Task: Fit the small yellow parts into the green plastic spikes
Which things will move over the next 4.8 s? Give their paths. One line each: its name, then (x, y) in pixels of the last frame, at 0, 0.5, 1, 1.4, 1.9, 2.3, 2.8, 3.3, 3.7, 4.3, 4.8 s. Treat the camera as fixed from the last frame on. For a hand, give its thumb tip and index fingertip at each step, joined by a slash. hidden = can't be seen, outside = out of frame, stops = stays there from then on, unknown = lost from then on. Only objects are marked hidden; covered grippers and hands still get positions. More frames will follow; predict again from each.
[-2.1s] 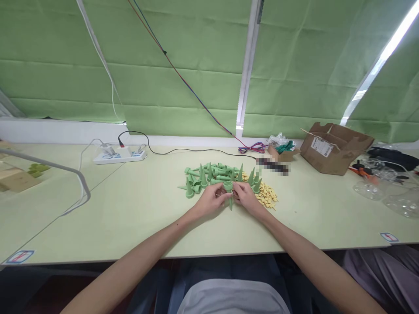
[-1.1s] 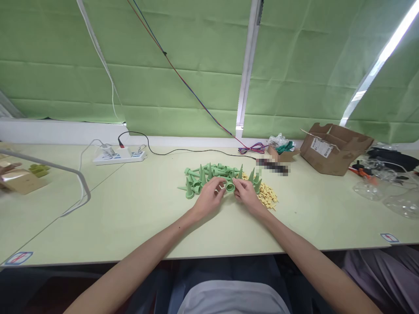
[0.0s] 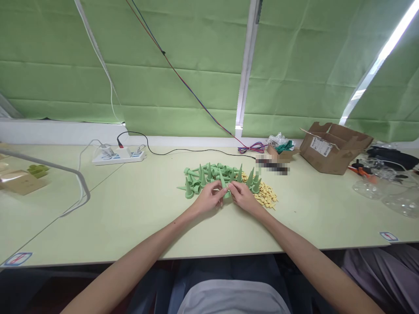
left hand: (229, 188)/(224, 194) (228, 190)/(223, 195) (228, 193)/(230, 193) (227, 188)/(228, 185) (229, 186)/(225, 195) (230, 188)/(224, 194) (230, 194)/(226, 191) (224, 193)/(227, 194) (227, 183)/(226, 191) (229, 189)/(226, 195) (230, 191)/(222, 197)
right hand: (228, 185)/(235, 194) (228, 184)/(235, 196) (228, 184)/(237, 196) (234, 178)/(238, 190) (232, 181)/(236, 192) (232, 182)/(235, 193) (231, 182)/(238, 196) (229, 182)/(237, 195) (232, 180)/(234, 191) (229, 185)/(234, 195) (229, 185)/(235, 196)

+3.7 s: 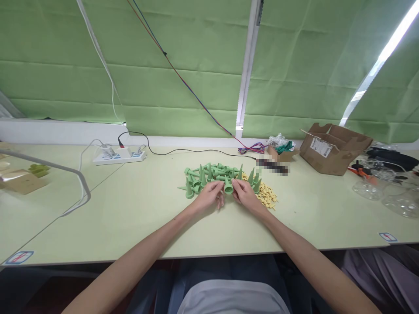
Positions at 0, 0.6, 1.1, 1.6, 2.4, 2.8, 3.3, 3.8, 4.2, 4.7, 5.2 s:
small yellow valve body: hidden (229, 188) (230, 190) (228, 188) (227, 195) (227, 196) (227, 196) (226, 193) stops
left hand: (227, 183)/(226, 192) (229, 189)/(226, 195) (230, 191)/(222, 197) (228, 187)/(224, 193) (227, 187)/(231, 197) (227, 188)/(231, 197) (228, 188)/(230, 198) (229, 188)/(224, 195) (224, 187)/(223, 189) (224, 186)/(224, 185) (216, 194)/(219, 196)
right hand: (232, 180)/(235, 192) (229, 185)/(234, 196) (229, 185)/(235, 197) (228, 184)/(235, 195) (223, 196)/(233, 203) (223, 197)/(233, 204) (224, 198)/(233, 204) (224, 196)/(231, 202) (227, 194)/(231, 200) (238, 192)/(240, 197) (258, 197)/(256, 194)

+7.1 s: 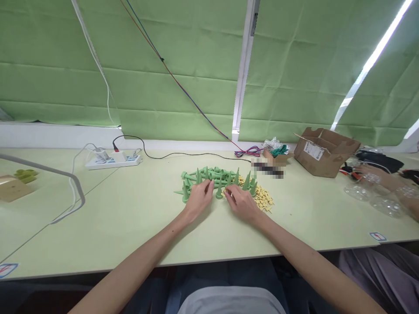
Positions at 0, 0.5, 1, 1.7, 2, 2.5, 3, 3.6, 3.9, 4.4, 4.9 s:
left hand: (214, 183)/(210, 194) (223, 193)/(220, 201) (223, 191)/(220, 200) (222, 189)/(219, 183) (222, 192)/(222, 190) (219, 188)/(216, 192) (220, 188)/(216, 192) (222, 189)/(219, 193) (223, 190)/(219, 193) (224, 190)/(223, 193) (225, 191)/(224, 194)
right hand: (228, 194)/(225, 193) (227, 198)/(225, 198) (227, 196)/(226, 197) (231, 191)/(232, 193) (231, 191)/(231, 193) (231, 192)/(230, 194) (231, 192)/(230, 194) (229, 195)/(228, 196) (228, 195)/(227, 196) (228, 195)/(226, 196) (228, 193)/(230, 202)

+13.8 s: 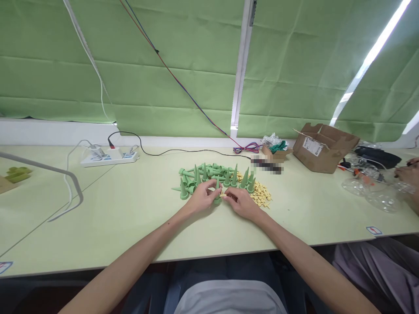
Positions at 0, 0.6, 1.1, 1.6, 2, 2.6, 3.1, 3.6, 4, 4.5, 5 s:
green plastic spike: (217, 194) (216, 194) (218, 194) (218, 193) (218, 194) (219, 193) (219, 191) (219, 190) (222, 195) (230, 195) (218, 185)
left hand: (223, 188)/(222, 192) (223, 188)/(221, 191) (224, 191)/(223, 194) (223, 189)/(223, 192) (223, 188)/(222, 191) (224, 191)/(223, 192) (224, 192)/(224, 194) (224, 192)/(223, 190) (228, 201)/(229, 188) (225, 195)/(224, 184) (224, 207)/(221, 212)
right hand: (224, 196)/(226, 201) (225, 197)/(225, 200) (226, 197)/(227, 201) (226, 196)/(227, 200) (226, 195)/(229, 202) (227, 195)/(230, 203) (226, 195)/(229, 203) (227, 190)/(227, 193) (226, 194)/(222, 191) (231, 189)/(232, 192) (219, 178)/(220, 181)

